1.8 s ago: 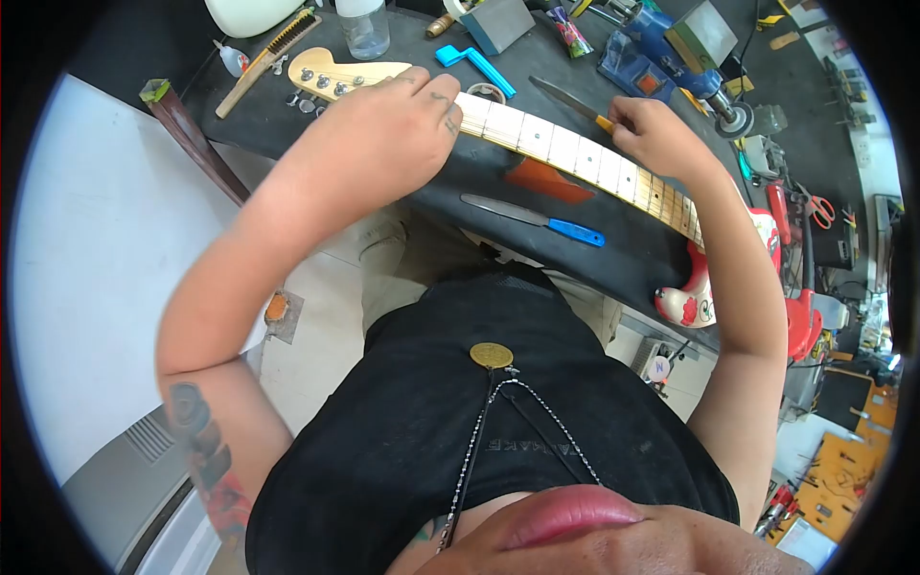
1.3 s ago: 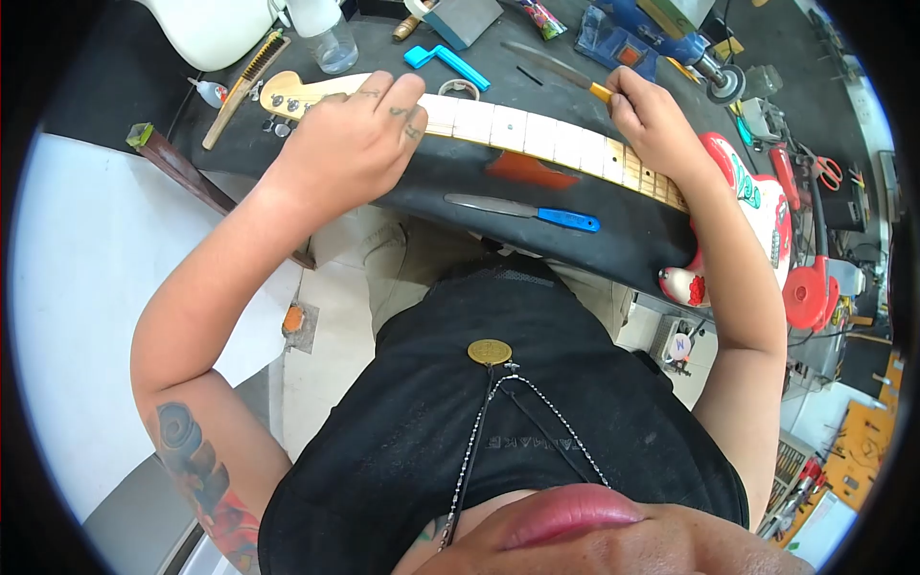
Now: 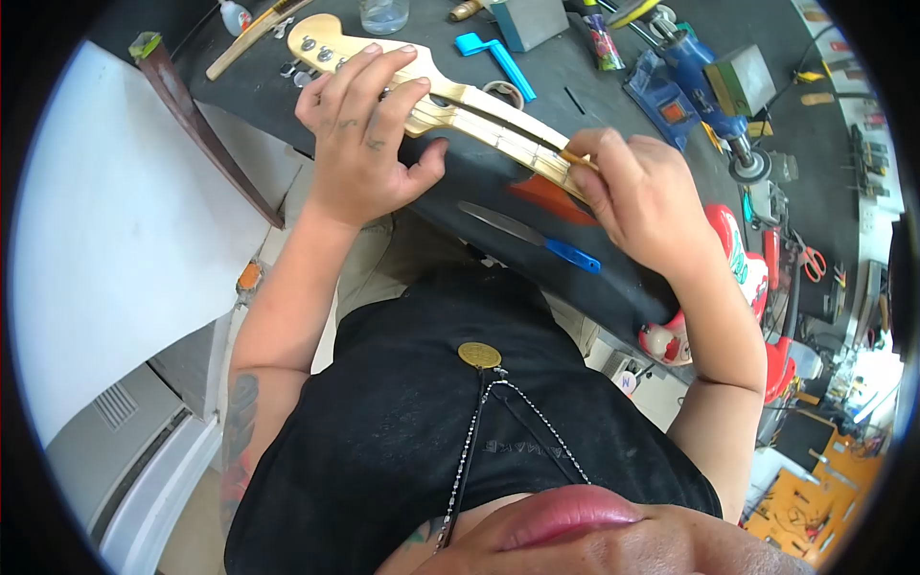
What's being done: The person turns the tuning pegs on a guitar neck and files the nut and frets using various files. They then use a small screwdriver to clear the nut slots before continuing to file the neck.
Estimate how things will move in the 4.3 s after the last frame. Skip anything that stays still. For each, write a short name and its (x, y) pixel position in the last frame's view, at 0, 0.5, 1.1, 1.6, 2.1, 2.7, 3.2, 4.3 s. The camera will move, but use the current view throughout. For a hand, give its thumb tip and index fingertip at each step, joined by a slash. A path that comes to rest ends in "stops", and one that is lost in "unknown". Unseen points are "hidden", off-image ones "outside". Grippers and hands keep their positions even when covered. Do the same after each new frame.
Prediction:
flat nut file with orange handle: (535, 139) (512, 149) (496, 137) (521, 151) (505, 143) (499, 139) (510, 143) (525, 156)
left hand: (438, 134)/(427, 85) (439, 136)/(423, 83) (437, 128)/(419, 78) (436, 131)/(418, 77) (436, 127)/(419, 66) stops
right hand: (574, 169)/(578, 144) (589, 197)/(523, 140) (581, 194)/(516, 138) (593, 208)/(534, 149) (582, 197)/(518, 141) (583, 195)/(517, 138) (583, 197)/(523, 143) (592, 213)/(532, 156)

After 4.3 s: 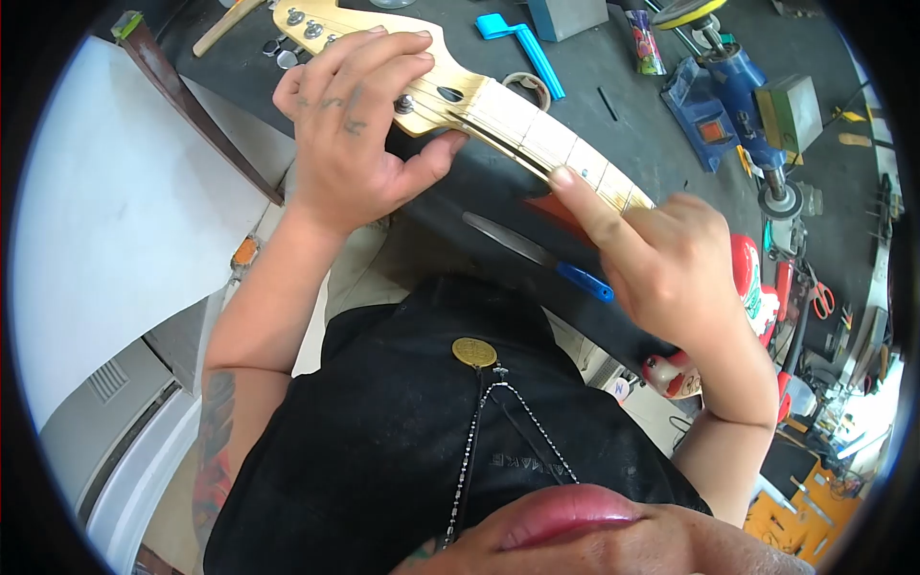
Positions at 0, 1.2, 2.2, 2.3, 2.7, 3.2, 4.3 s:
flat nut file with orange handle: (543, 171) (521, 151) (545, 168) (521, 148) (517, 147) (694, 121) (656, 134)
left hand: (447, 128)/(423, 56) (447, 123)/(421, 52) (445, 125)/(421, 57) (447, 123)/(421, 54) (446, 124)/(423, 55) (448, 129)/(420, 55) (419, 122)/(451, 102)
right hand: (611, 242)/(552, 175) (608, 226)/(545, 159) (615, 234)/(557, 165) (603, 224)/(544, 154) (605, 224)/(545, 154) (687, 171)/(687, 111) (508, 166)/(519, 159)

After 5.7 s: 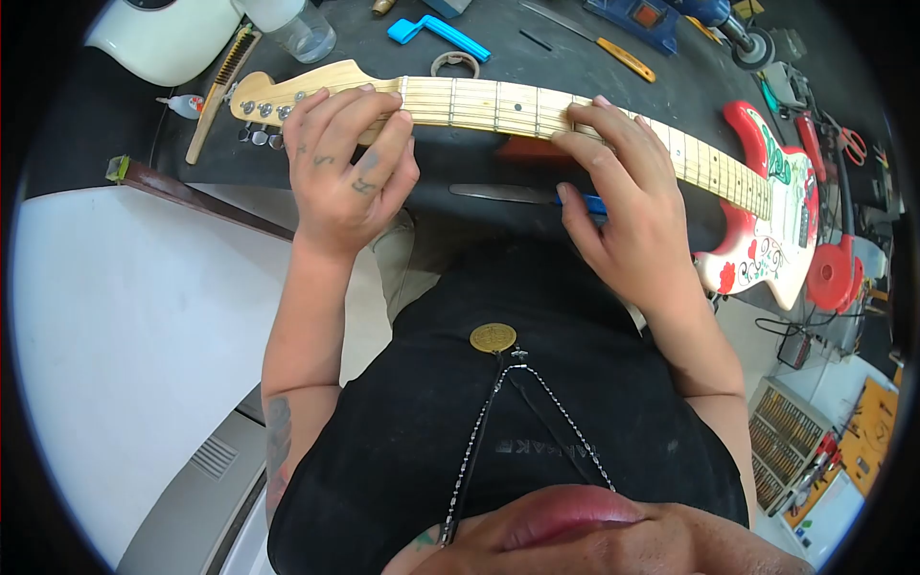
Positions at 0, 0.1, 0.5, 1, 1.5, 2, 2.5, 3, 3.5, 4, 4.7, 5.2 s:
left hand: (395, 138)/(412, 115) (397, 141)/(409, 118) (429, 161)/(436, 122) (434, 165)/(436, 119) (403, 152)/(388, 109) (387, 140)/(394, 116) (382, 138)/(393, 115) (391, 136)/(388, 112) (406, 126)/(384, 106) (406, 129)/(375, 107) (387, 136)/(371, 111) (367, 129)/(377, 113)
right hand: (577, 188)/(564, 139) (579, 184)/(566, 140) (587, 177)/(572, 141) (587, 172)/(574, 139) (580, 172)/(572, 142) (479, 158)/(433, 118) (484, 137)/(422, 115) (589, 194)/(566, 155) (613, 214)/(604, 198) (571, 215)/(574, 200) (563, 212)/(572, 200) (550, 203)/(562, 184)

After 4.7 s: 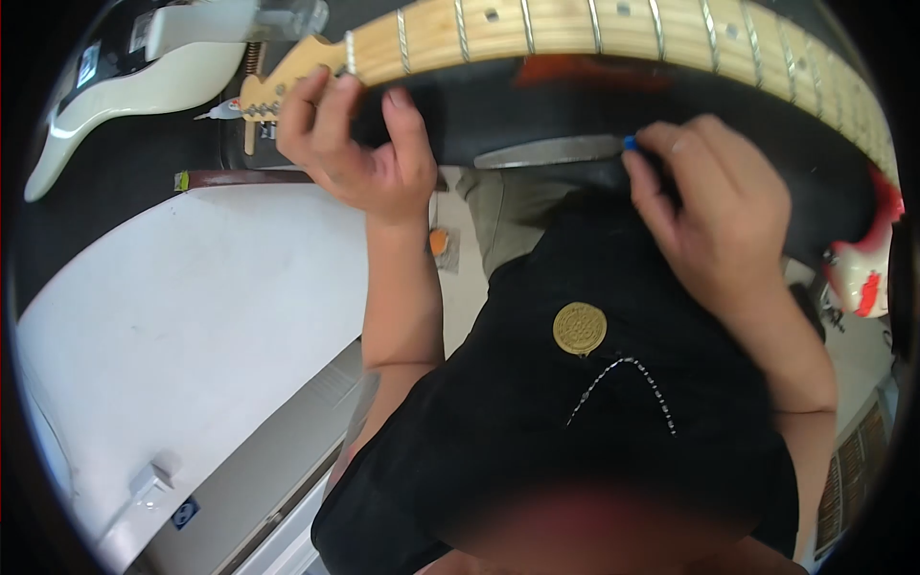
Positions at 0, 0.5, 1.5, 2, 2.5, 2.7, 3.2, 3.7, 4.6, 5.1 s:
thin needle file with black and yellow handle: hidden hidden hidden hidden hidden hidden hidden hidden (523, 35) (456, 42)
left hand: (389, 90)/(337, 79) (347, 97)/(335, 83) (365, 94)/(343, 75) (355, 108)/(337, 63) (362, 100)/(341, 77) (366, 100)/(347, 77) (488, 159)/(454, 171) (491, 135)/(455, 143) (312, 122)/(288, 93) (406, 99)/(339, 80)
right hand: (648, 157)/(653, 141) (580, 157)/(579, 127) (398, 114)/(367, 98) (409, 86)/(392, 65) (395, 81)/(394, 59) (396, 89)/(391, 68) unknown

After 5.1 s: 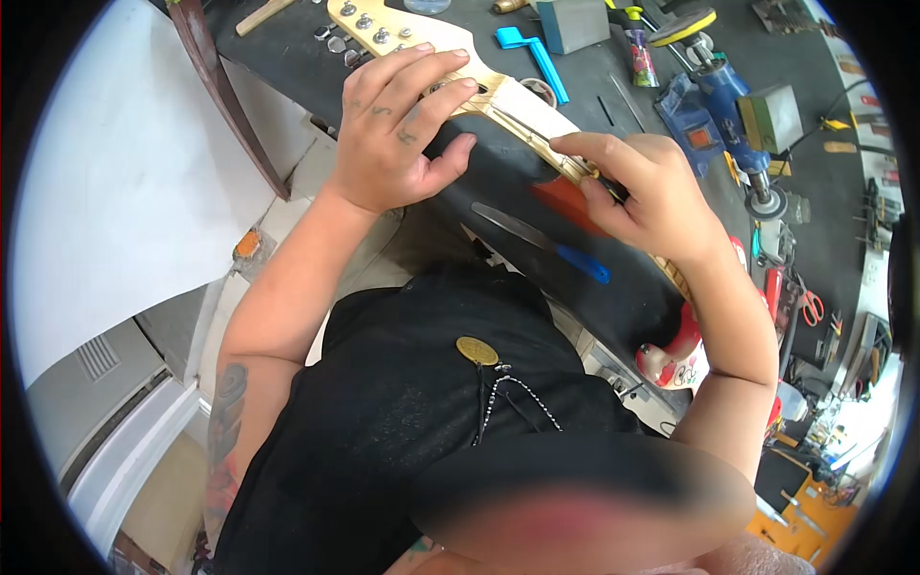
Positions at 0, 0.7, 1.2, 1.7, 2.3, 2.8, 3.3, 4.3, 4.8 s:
thin needle file with black and yellow handle: (561, 149) (553, 151) (549, 149) (544, 147) (541, 146) (538, 146) (540, 148) (537, 149) (605, 145)
right hand: (586, 175)/(559, 147) (584, 180)/(556, 152) (583, 184)/(558, 151) (587, 178)/(554, 153) (580, 178)/(549, 150) (582, 180)/(551, 150) (589, 186)/(559, 157) (582, 182)/(551, 151) (607, 156)/(594, 111)

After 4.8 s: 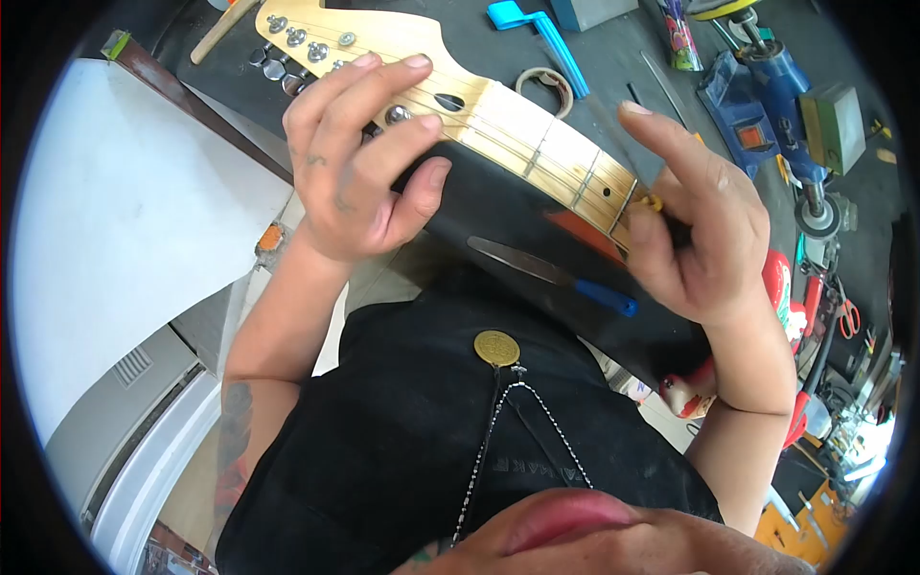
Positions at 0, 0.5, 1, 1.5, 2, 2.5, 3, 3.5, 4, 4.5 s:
thin needle file with black and yellow handle: (632, 184) (639, 119) (542, 157) (479, 90) (530, 73) (580, 309) (568, 296) (552, 300) (552, 299) (552, 292)
left hand: (433, 148)/(433, 111) (396, 140)/(435, 116) (402, 129)/(434, 119) (411, 145)/(425, 106) (421, 136)/(423, 115) (450, 170)/(473, 152) (471, 168)/(488, 145) (482, 181)/(501, 157) (484, 183)/(506, 149) (485, 177)/(506, 138)
right hand: (635, 194)/(617, 136) (653, 172)/(634, 101) (563, 221)/(585, 207) (495, 172)/(500, 158) (503, 143)/(527, 128) (559, 298)/(583, 281) (570, 274)/(621, 224) (575, 265)/(624, 223) (575, 265)/(628, 222) (574, 264)/(633, 218)

